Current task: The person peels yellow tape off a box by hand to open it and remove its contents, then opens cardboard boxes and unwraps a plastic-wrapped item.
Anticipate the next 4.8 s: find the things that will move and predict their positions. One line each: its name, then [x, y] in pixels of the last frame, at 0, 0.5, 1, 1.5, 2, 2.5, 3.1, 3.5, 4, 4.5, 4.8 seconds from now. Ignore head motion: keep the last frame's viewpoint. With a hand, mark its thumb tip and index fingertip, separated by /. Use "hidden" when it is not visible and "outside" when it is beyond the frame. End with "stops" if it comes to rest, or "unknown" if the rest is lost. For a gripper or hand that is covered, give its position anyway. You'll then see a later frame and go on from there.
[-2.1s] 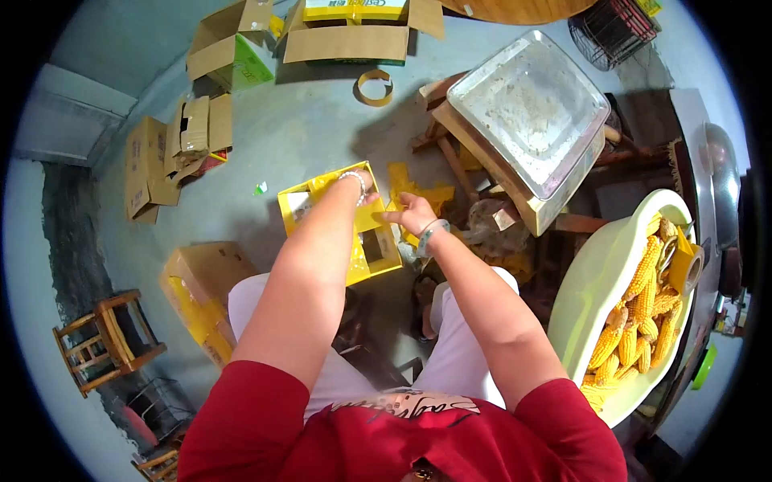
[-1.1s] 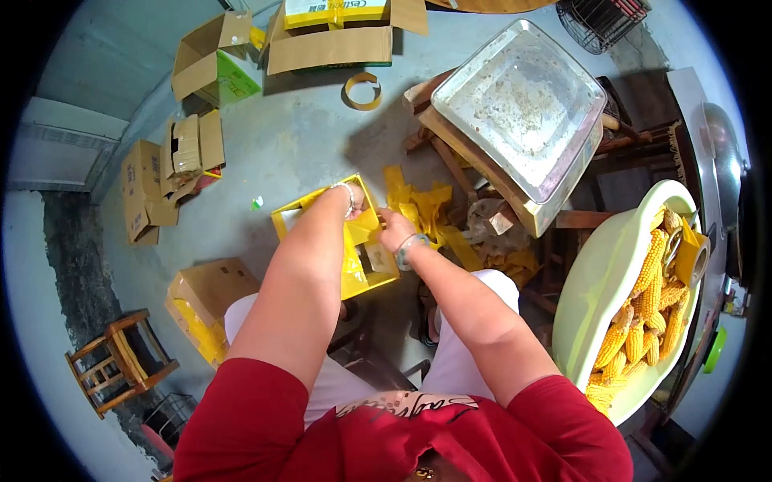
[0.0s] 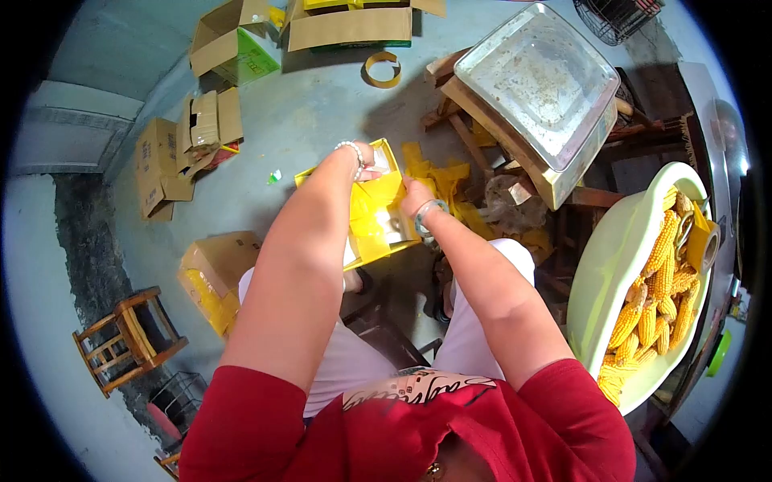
small yellow taped box: [361, 205] [355, 210] [338, 216] [346, 214] [337, 214] [331, 217] [332, 215] [328, 216] [322, 224] [320, 228] [332, 219]
left hand: [374, 163]/[376, 159] [367, 160]/[364, 171] [354, 169]/[354, 172] [356, 169]/[358, 172] [353, 172]/[353, 162] [356, 189]/[359, 172] [376, 212]/[376, 210] [391, 240]/[395, 233] [358, 228]/[352, 206] [353, 254]/[344, 229] [329, 229]/[321, 230]
right hand: [407, 197]/[400, 177] [401, 200]/[395, 180] [391, 223]/[386, 212] [391, 191]/[398, 181] [374, 170]/[368, 160] [360, 173]/[365, 166] [353, 167]/[360, 162] [337, 187]/[320, 165] [358, 176]/[343, 157] [354, 172]/[342, 150] [367, 162]/[385, 134]

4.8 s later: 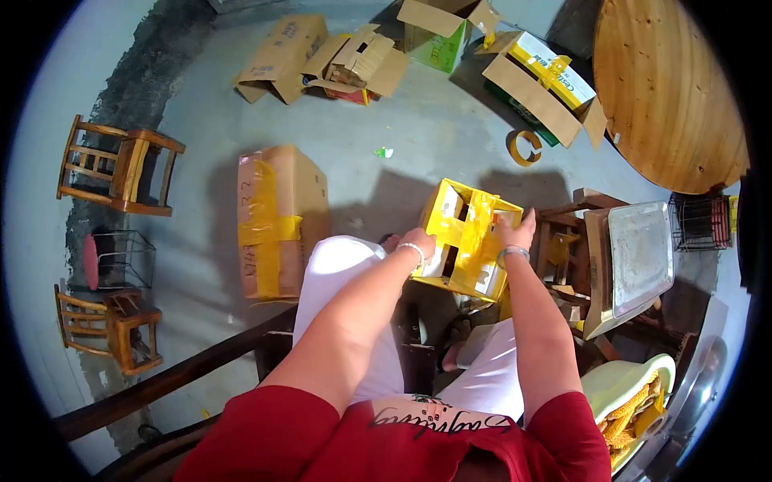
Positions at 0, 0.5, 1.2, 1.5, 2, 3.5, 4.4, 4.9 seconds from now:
small yellow taped box: [466, 240] [473, 235] [379, 66] [213, 66] [154, 164] [210, 239] stops
left hand: [438, 240]/[422, 234] [434, 243]/[429, 240] [298, 64]/[302, 64] [148, 60]/[157, 48] [112, 178]/[116, 173] [272, 208]/[263, 192] [301, 178]/[293, 159] [317, 255]/[307, 243]
right hand: [503, 217]/[528, 208] [510, 220]/[512, 232] [445, 44]/[448, 40] [273, 8]/outside [178, 166]/[196, 142] [479, 278]/[475, 272] [477, 325]/[474, 317] [484, 343]/[481, 335]

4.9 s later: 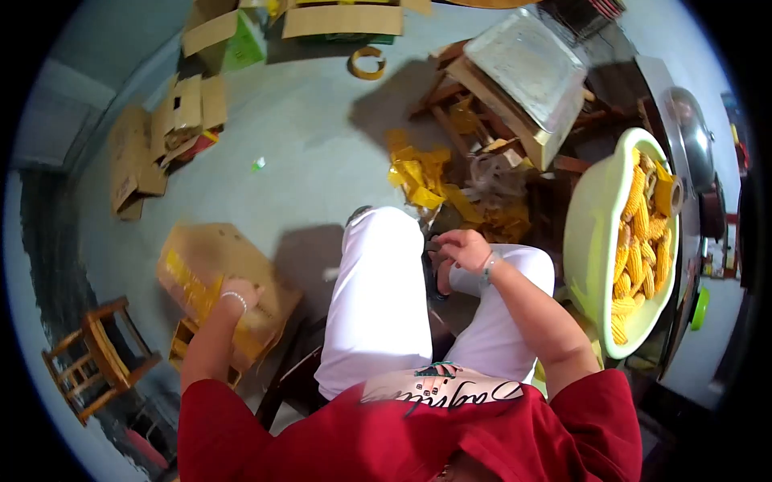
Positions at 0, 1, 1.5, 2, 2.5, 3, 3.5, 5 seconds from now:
brown carton sealed with yellow tape: [226, 289] [232, 281] [227, 253] [215, 263] stops
large open Cestbon carton: [343, 17] [343, 17] [343, 17] [343, 17] [343, 17] [348, 15] [343, 70] [323, 139]
left hand: [262, 291]/[249, 288] [289, 302]/[280, 304] [291, 296]/[283, 302] [330, 115]/[329, 116] [351, 27]/[350, 30] [349, 28]/[348, 29] [353, 102]/[353, 105] [356, 210]/[357, 198]
right hand: [445, 248]/[438, 243] [557, 194]/[553, 183] [501, 66]/[509, 38] [499, 70]/[507, 50] [497, 70]/[505, 51] [496, 69]/[505, 50] [499, 70]/[508, 51] [386, 144]/[391, 157]

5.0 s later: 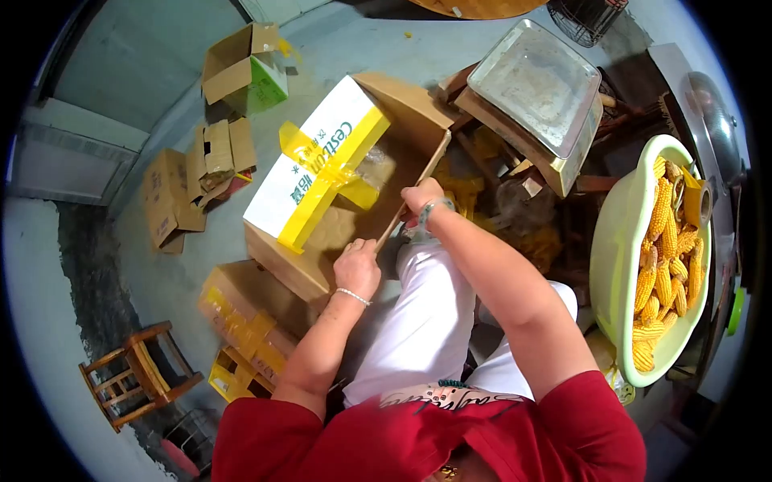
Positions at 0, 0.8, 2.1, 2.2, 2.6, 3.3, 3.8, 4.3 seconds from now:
large open Cestbon carton: [341, 187] [342, 199] [353, 208] [356, 207] [334, 183] [337, 186] [348, 192] [393, 211]
crumpled clear plastic bag: [375, 166] [375, 166] [361, 216] [365, 214] [376, 243] [347, 234] [349, 251] hidden
left hand: [374, 256]/[374, 244] [249, 205]/[267, 193] [358, 209]/[355, 205] [358, 201]/[355, 199] [358, 252]/[354, 246] [330, 241]/[329, 239] [330, 251]/[329, 250] [396, 268]/[396, 268]
right hand: [399, 190]/[407, 201] [406, 200]/[408, 205] [414, 208]/[417, 213] [414, 205]/[416, 211] [392, 202]/[392, 206] [481, 236]/[476, 234] [502, 240]/[496, 232] [522, 272]/[517, 261]

